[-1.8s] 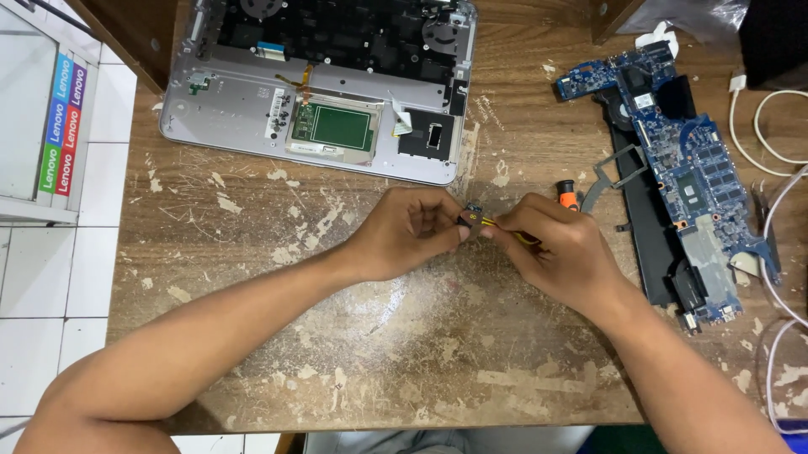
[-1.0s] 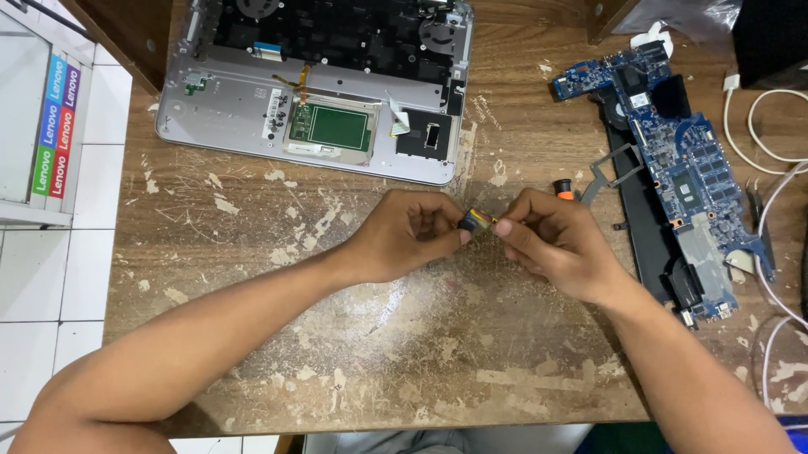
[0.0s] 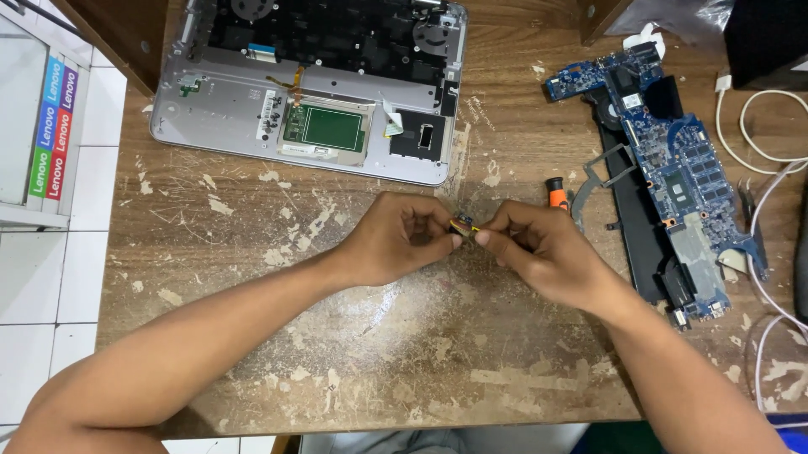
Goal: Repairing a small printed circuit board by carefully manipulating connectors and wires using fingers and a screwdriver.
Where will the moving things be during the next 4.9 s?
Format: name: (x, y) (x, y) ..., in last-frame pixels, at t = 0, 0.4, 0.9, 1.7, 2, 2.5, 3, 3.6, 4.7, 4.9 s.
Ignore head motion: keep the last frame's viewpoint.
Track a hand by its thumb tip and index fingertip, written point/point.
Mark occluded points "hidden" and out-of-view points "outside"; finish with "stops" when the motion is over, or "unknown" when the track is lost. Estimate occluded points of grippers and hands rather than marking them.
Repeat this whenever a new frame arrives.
small blue circuit board: (461, 224) (462, 224) (461, 212) (448, 204) (447, 206) (462, 227) (455, 218) (459, 223) (453, 216) (453, 214)
yellow toothbrush: (500, 242) (499, 240) (506, 243) (502, 258) (493, 258) (508, 238) (503, 241) (493, 239) (505, 233) (505, 235)
left hand: (450, 246)/(455, 243) (451, 245)/(454, 243) (452, 229)/(461, 225) (451, 223)/(444, 218) (456, 224)/(447, 220) (458, 249)/(462, 238) (450, 237)/(459, 228) (454, 242)/(464, 228) (450, 232)/(460, 223) (450, 233)/(459, 225)
right hand: (491, 243)/(485, 254) (489, 237)/(490, 251) (494, 225)/(493, 240) (483, 235)/(486, 240) (476, 236)/(480, 241) (493, 216)/(491, 221) (487, 231)/(488, 240) (490, 231)/(473, 247) (485, 227)/(484, 231) (477, 230)/(476, 234)

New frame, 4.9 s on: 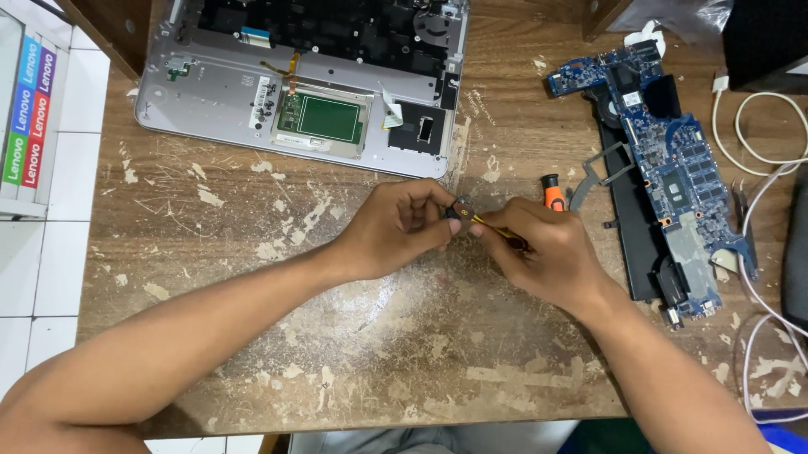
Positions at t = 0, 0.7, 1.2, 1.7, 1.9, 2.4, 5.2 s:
small blue circuit board: (454, 209) (456, 213) (456, 206) (459, 212) (462, 211) (464, 217) (444, 196)
yellow toothbrush: (506, 232) (498, 229) (513, 220) (505, 251) (507, 264) (516, 227) (497, 222)
left hand: (451, 229)/(460, 221) (452, 233)/(459, 224) (452, 225)/(462, 212) (464, 241)/(466, 218) (468, 246)/(470, 218) (467, 243)/(471, 221) (437, 199)/(443, 203)
right hand: (478, 226)/(477, 230) (479, 224)/(470, 226) (497, 214)/(488, 222) (478, 222)/(482, 238) (480, 222)/(483, 244) (487, 217)/(488, 234) unknown

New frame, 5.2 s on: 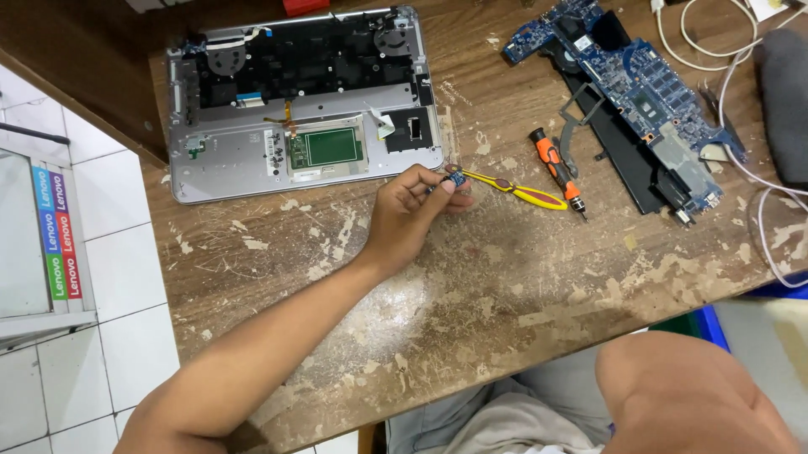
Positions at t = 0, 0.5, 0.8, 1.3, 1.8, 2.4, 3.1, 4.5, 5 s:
small blue circuit board: (456, 180) (452, 178) (450, 177) (440, 173) (432, 172) (459, 196) (456, 191) (461, 196) (461, 196)
yellow toothbrush: (508, 187) (493, 183) (499, 179) (516, 178) (504, 164) (506, 165) (503, 176) (508, 173) (515, 172)
left hand: (451, 184)/(457, 186) (456, 184)/(458, 184) (461, 189)/(460, 185) (455, 186)/(455, 182) (442, 183)/(449, 156) (465, 212)/(457, 170) (460, 215)/(473, 189) (458, 224)/(474, 214) (460, 219)/(479, 210)

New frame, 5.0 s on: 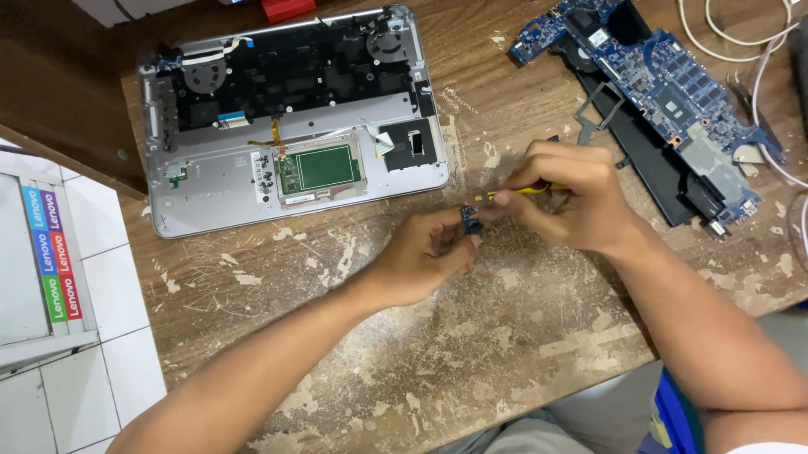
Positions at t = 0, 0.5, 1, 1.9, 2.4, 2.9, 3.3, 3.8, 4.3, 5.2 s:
small blue circuit board: (471, 221) (472, 215) (468, 210) (467, 227) (474, 219) (460, 257) (452, 261) (448, 249) (447, 248) (451, 241)
yellow toothbrush: (529, 190) (518, 200) (506, 196) (512, 220) stops
orange and black screwdriver: (573, 177) (573, 177) (573, 177) (578, 157) (550, 186) (533, 181) (514, 215) (500, 218) (494, 217) (491, 220)
left hand: (471, 248)/(491, 235) (482, 237)/(489, 240) (479, 231)/(487, 234) (471, 240)/(487, 236) (465, 232)/(474, 247) (448, 259)/(433, 288) (470, 271)/(455, 252) (462, 259)/(442, 249) (458, 257)/(440, 246) (448, 254)/(451, 236)
right hand: (491, 196)/(504, 201) (489, 202)/(512, 211) (483, 189)/(503, 201) (549, 157)/(560, 141) (550, 199)/(561, 186) (522, 188)/(545, 124) (511, 223)/(524, 173) (495, 225)/(495, 182) (498, 224)/(498, 185) (480, 238)/(470, 201)

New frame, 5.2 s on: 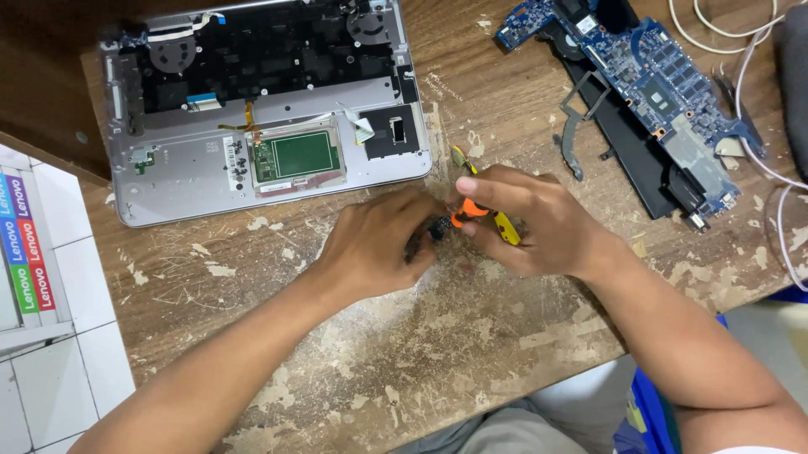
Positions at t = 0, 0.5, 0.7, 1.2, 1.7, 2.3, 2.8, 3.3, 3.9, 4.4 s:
small blue circuit board: (433, 231) (434, 231) (433, 232) (434, 232) (430, 235) (426, 235) (421, 235) (415, 227) (417, 237) (417, 237)
orange and black screwdriver: (471, 209) (467, 213) (469, 205) (473, 204) (473, 211) (466, 203) (459, 200) (449, 201) stops
left hand: (430, 244)/(432, 226) (426, 244)/(435, 225) (426, 245)/(434, 225) (427, 244)/(433, 227) (440, 247)/(433, 231) (440, 245)/(425, 233) (437, 242)/(421, 234) (436, 242)/(421, 221) (407, 232)/(415, 226) (409, 227)/(417, 222)
right hand: (461, 228)/(450, 189) (469, 229)/(457, 197) (458, 228)/(451, 175) (463, 225)/(462, 176) (464, 230)/(455, 174) (465, 218)/(461, 169) (462, 214)/(458, 165) (444, 212)/(445, 165) stops

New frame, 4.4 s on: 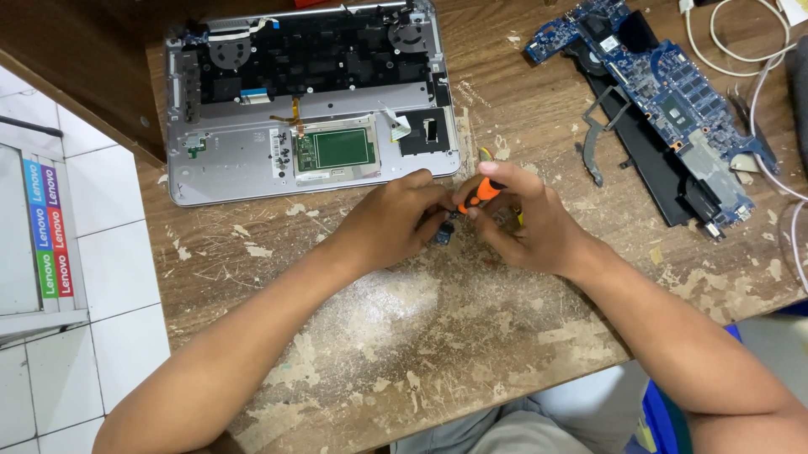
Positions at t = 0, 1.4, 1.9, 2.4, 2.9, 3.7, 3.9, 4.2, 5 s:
right hand: (472, 211)/(481, 162) (470, 210)/(480, 167) (471, 209)/(481, 168) (472, 211)/(481, 160) (466, 217)/(465, 179) (473, 213)/(481, 163) (468, 207)/(486, 153) (473, 210)/(481, 158) (470, 212)/(482, 165)

